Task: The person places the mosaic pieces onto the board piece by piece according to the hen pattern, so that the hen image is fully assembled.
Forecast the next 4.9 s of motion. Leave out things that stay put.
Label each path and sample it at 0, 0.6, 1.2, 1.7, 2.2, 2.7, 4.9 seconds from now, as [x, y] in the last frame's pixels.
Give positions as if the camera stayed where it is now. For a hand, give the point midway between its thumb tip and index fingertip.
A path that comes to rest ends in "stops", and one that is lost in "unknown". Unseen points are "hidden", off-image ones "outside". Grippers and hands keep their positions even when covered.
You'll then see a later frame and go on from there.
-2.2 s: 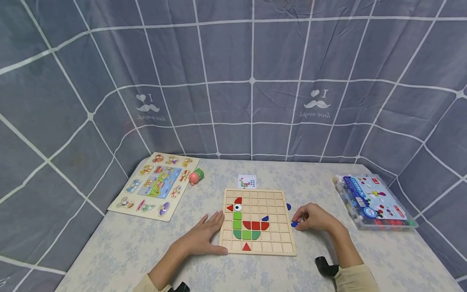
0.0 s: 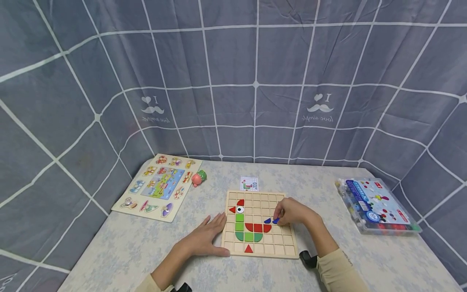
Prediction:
blue semicircle mosaic piece: [276, 221] [275, 211] stops
blue semicircle mosaic piece: hidden hidden hidden hidden [291, 208] [293, 211] [281, 219]
right hand: [275, 224] [274, 214] [275, 214] [275, 213] [287, 212] [289, 215] [280, 221]

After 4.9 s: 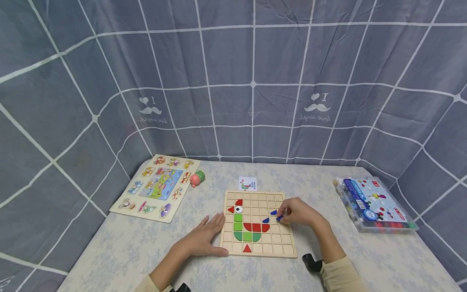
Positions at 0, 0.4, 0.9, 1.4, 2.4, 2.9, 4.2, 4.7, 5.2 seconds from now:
blue semicircle mosaic piece: hidden hidden hidden hidden [314, 223] [309, 227] [306, 227] [287, 227] [277, 229]
right hand: [278, 220] [274, 223] [273, 223] [272, 223] [311, 223] [307, 229] [304, 230] [286, 230] [276, 232]

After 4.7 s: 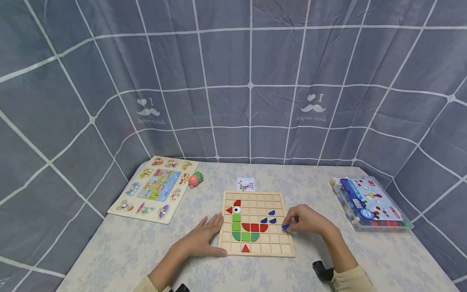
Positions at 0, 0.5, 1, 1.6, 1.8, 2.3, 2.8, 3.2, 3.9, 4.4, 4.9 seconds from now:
blue semicircle mosaic piece: [285, 227] [275, 229] stops
blue semicircle mosaic piece: [305, 213] [305, 213] [305, 213] [305, 213] [305, 213] [305, 213] [305, 213] [301, 214] [300, 215] [298, 213] [288, 206]
right hand: [284, 230] [274, 232] [273, 232] [274, 231] [280, 225] [293, 218] [301, 216] [299, 216] [298, 217] [296, 216] [286, 208]

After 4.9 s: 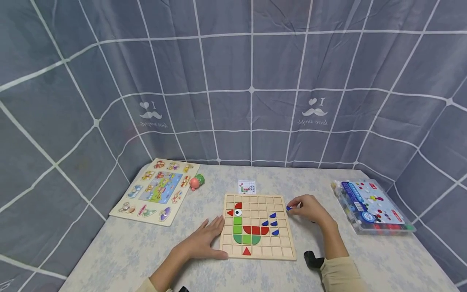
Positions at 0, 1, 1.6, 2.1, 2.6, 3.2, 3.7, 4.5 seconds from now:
blue semicircle mosaic piece: [289, 208] [280, 214] stops
right hand: [287, 210] [278, 217] [278, 218] [278, 218] [290, 213] [313, 219] [318, 225] [318, 223]

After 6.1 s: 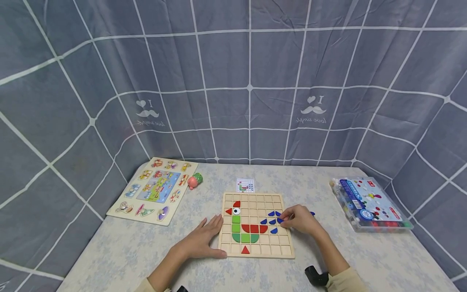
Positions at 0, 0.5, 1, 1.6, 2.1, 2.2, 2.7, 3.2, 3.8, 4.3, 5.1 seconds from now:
blue semicircle mosaic piece: [312, 218] [312, 218] [312, 218] [312, 218] [311, 218] [310, 219] [309, 220] [309, 220] [309, 220] [302, 221] [283, 228]
right hand: [278, 223] [278, 224] [278, 224] [305, 222] [311, 221] [311, 223] [308, 224] [308, 224] [308, 225] [302, 225] [283, 233]

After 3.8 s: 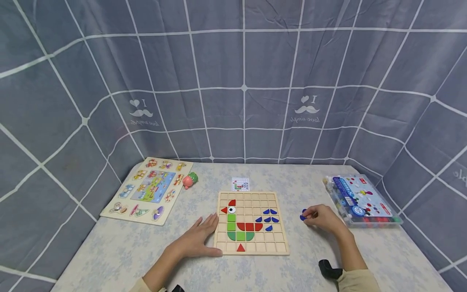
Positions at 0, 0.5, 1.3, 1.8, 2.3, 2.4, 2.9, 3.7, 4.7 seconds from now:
blue semicircle mosaic piece: [303, 217] [297, 219] [278, 226] stops
right hand: [302, 222] [296, 223] [277, 231] [276, 232] [275, 232] [275, 232] [295, 222] [304, 213] [302, 222]

